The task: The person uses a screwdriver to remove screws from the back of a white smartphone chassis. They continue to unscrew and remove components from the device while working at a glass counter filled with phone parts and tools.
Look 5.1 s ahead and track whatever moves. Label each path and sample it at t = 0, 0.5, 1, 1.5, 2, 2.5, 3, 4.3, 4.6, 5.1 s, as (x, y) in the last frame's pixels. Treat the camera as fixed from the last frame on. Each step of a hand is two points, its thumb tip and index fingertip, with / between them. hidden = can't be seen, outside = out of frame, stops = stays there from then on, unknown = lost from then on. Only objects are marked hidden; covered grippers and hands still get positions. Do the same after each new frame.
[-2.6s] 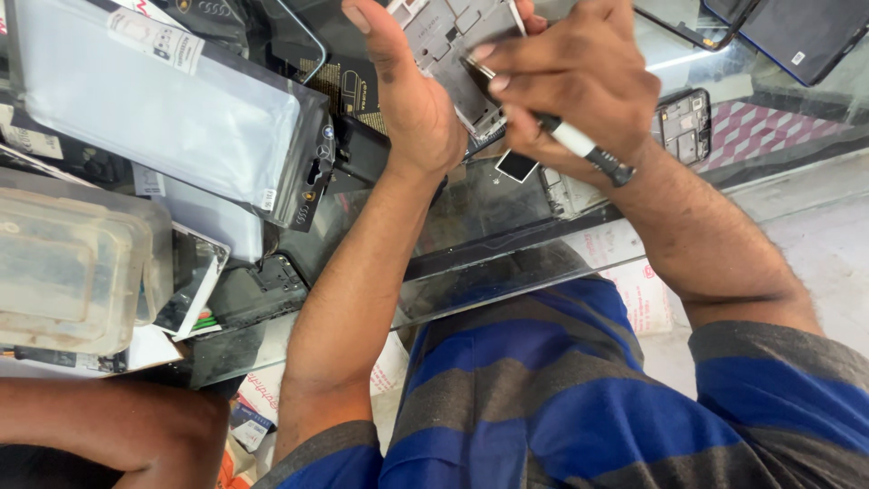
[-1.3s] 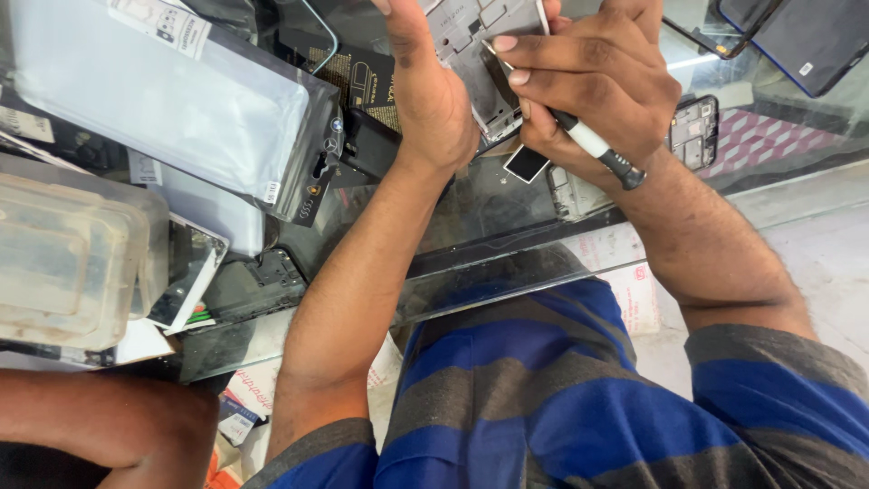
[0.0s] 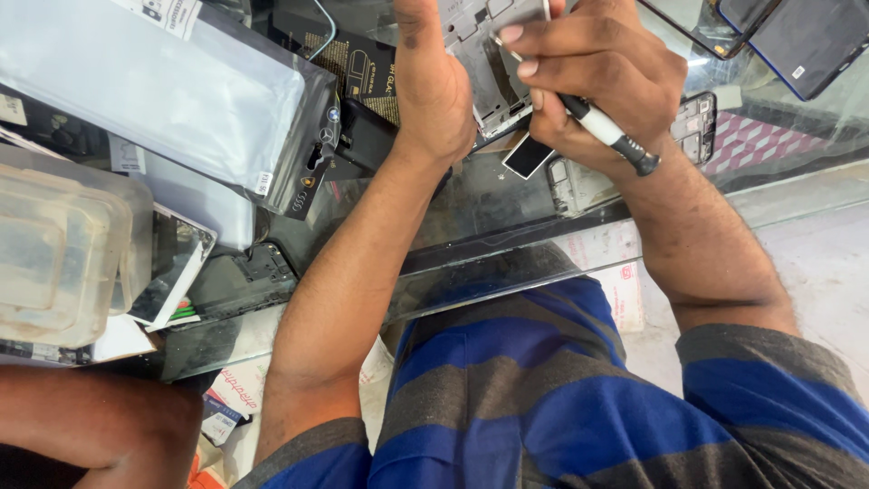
black and white screwdriver: (581, 109) (583, 100) (586, 101) (589, 103) (594, 95) (586, 102) (583, 103) (587, 87) (586, 98) (592, 99)
left hand: (423, 14)/outside (401, 7)/outside (428, 1)/outside (447, 8)/outside (434, 1)/outside outside (460, 22)/outside (449, 40)/outside (454, 26)/(467, 3) (456, 30)/(469, 5)
right hand: (529, 74)/(535, 73) (530, 65)/(533, 66) (534, 70)/(535, 70) (530, 73)/(530, 77) (531, 68)/(537, 70) (532, 66)/(532, 68) (525, 70)/(526, 75) (546, 46)/(537, 56) (526, 71)/(532, 73) (533, 69)/(533, 73)

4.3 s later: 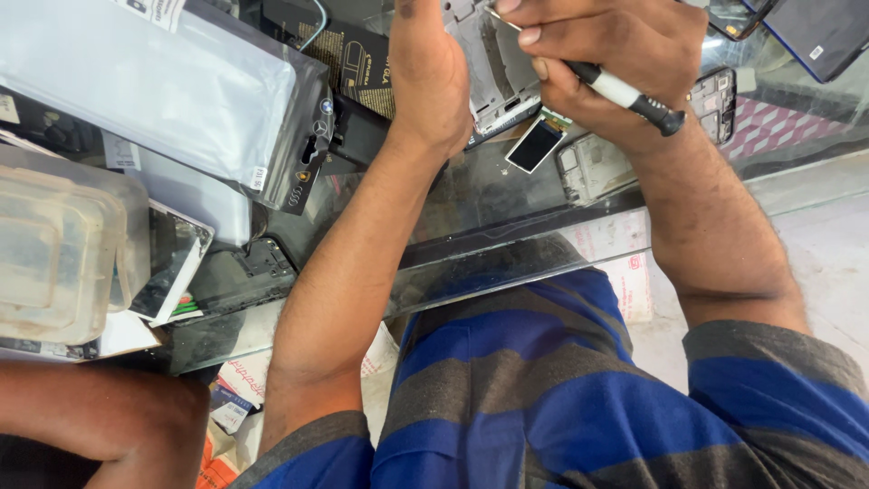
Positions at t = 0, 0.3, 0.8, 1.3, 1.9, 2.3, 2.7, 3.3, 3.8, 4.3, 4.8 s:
left hand: (448, 28)/outside (453, 13)/outside (455, 17)/outside (440, 0)/outside outside outside outside outside outside outside outside
right hand: (544, 30)/(535, 40) (524, 57)/(530, 59) (532, 54)/(532, 59) (539, 54)/(538, 58) (519, 74)/(532, 65) (524, 61)/(530, 59) (518, 67)/(524, 65) (531, 58)/(540, 44) (539, 56)/(546, 42) (519, 53)/(538, 46) (521, 60)/(538, 43)

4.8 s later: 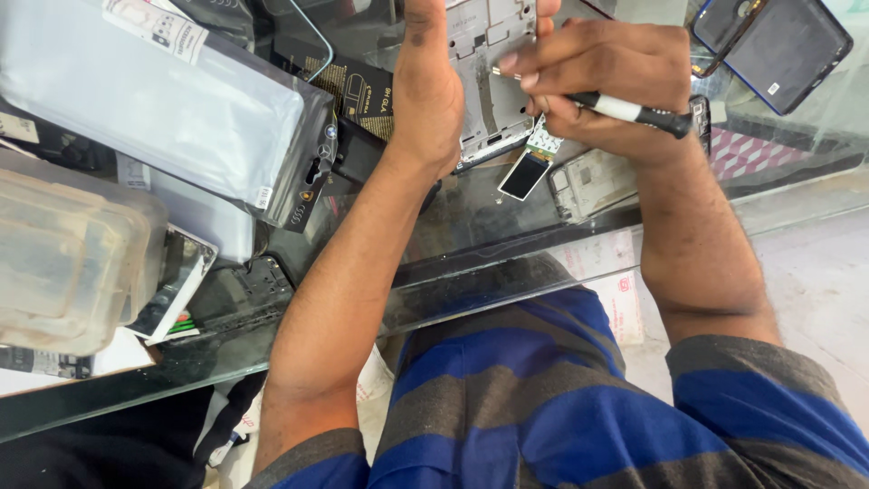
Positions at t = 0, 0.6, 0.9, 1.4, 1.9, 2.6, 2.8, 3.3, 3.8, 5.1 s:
left hand: (407, 0)/(518, 10) outside/(530, 15) outside outside outside outside outside outside outside outside/(529, 4)
right hand: (521, 89)/(536, 75) (527, 80)/(541, 68) (521, 98)/(533, 83) (518, 104)/(530, 93) (529, 105)/(536, 93) (531, 97)/(540, 85) (523, 102)/(530, 90) (522, 107)/(533, 89) (522, 100)/(525, 90) (525, 108)/(530, 99)

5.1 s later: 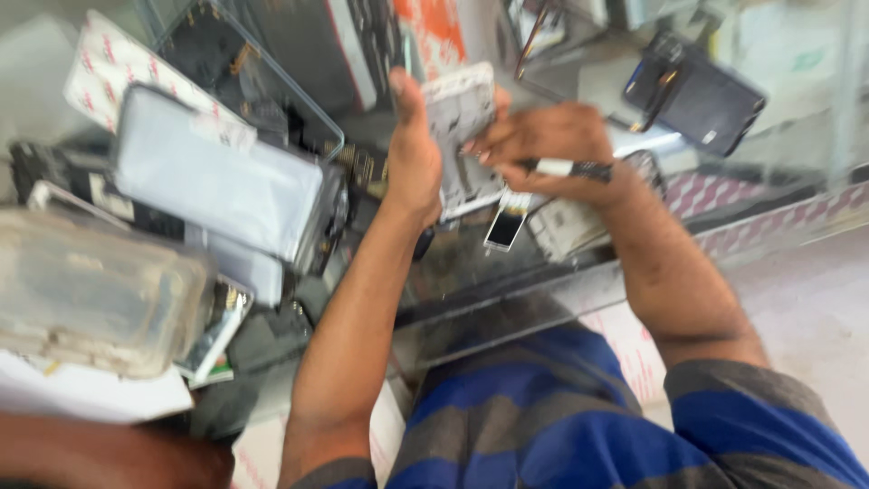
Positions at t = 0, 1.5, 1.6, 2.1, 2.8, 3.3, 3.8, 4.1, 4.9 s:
white smartphone chassis: (460, 140) (475, 132) (479, 132) (472, 145) (467, 145) (469, 145) (466, 144) (474, 153) (460, 142)
black and white screwdriver: (538, 164) (543, 157) (543, 158) (549, 168) (544, 175) (541, 178) (539, 179) (548, 189) (541, 179)
left hand: (386, 82)/(491, 93) (425, 67)/(505, 89) (428, 70)/(504, 87) (414, 91)/(500, 111) (401, 93)/(496, 101) (402, 94)/(503, 103) (400, 101)/(491, 102) (430, 84)/(510, 108) (404, 70)/(482, 95)
right hand: (491, 167)/(494, 160) (494, 150)/(496, 143) (495, 144)/(494, 139) (512, 163)/(507, 156) (494, 172)/(498, 163) (486, 165)/(493, 154) (496, 177)/(494, 168) (503, 183)/(500, 174) (497, 164)/(498, 156)

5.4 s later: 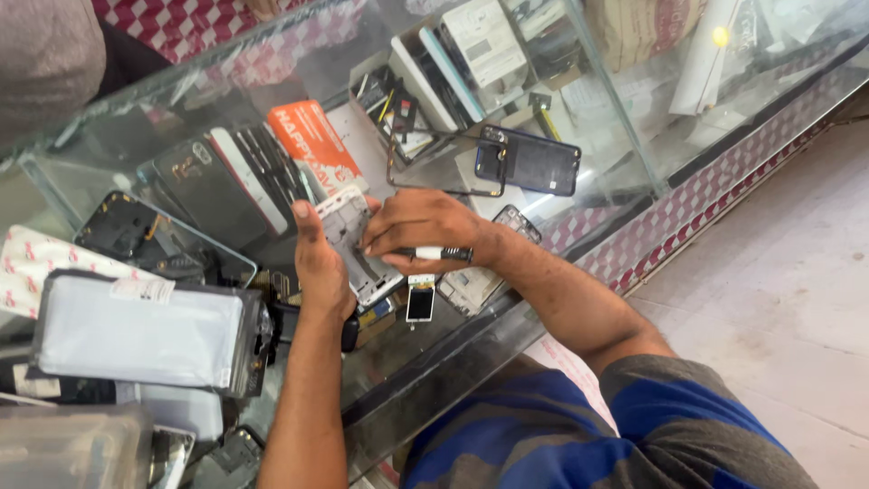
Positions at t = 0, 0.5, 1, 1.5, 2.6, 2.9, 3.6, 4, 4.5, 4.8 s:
white smartphone chassis: (356, 247) (361, 250) (360, 252) (360, 250) (361, 252) (354, 257) (371, 243) (379, 243) (369, 242) (367, 243)
left hand: (290, 211)/(361, 206) (302, 209)/(370, 206) (299, 212)/(371, 208) (295, 210)/(369, 207) (301, 212)/(367, 198) (298, 215)/(354, 197) (313, 219)/(369, 206) (319, 218)/(358, 215) (304, 217)/(374, 203) (300, 202)/(371, 191)

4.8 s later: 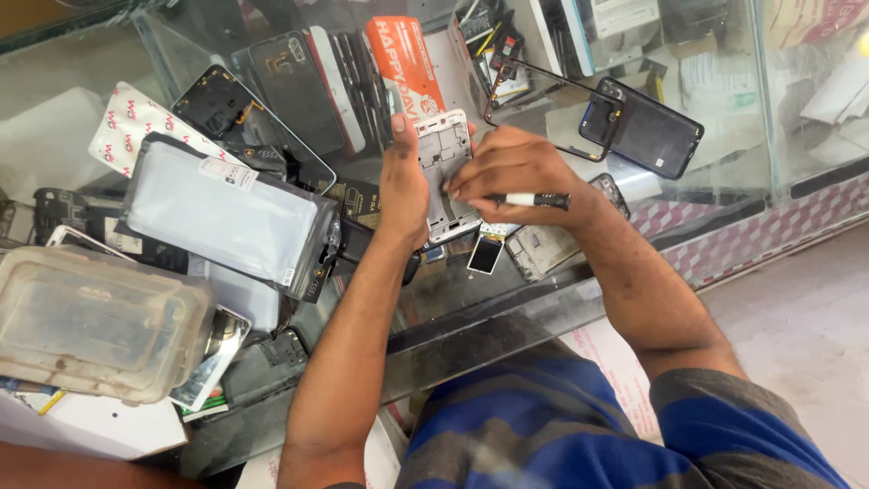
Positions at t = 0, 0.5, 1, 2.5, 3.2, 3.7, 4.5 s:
left hand: (392, 115)/(461, 124) (386, 123)/(459, 126) (390, 124)/(452, 127) (402, 131)/(461, 138) (398, 139)/(434, 141) (397, 136)/(434, 138) (429, 158)/(435, 137)
right hand: (468, 196)/(464, 191) (462, 198)/(458, 191) (462, 189)/(459, 187) (472, 178)/(465, 178) (466, 180)/(464, 178) stops

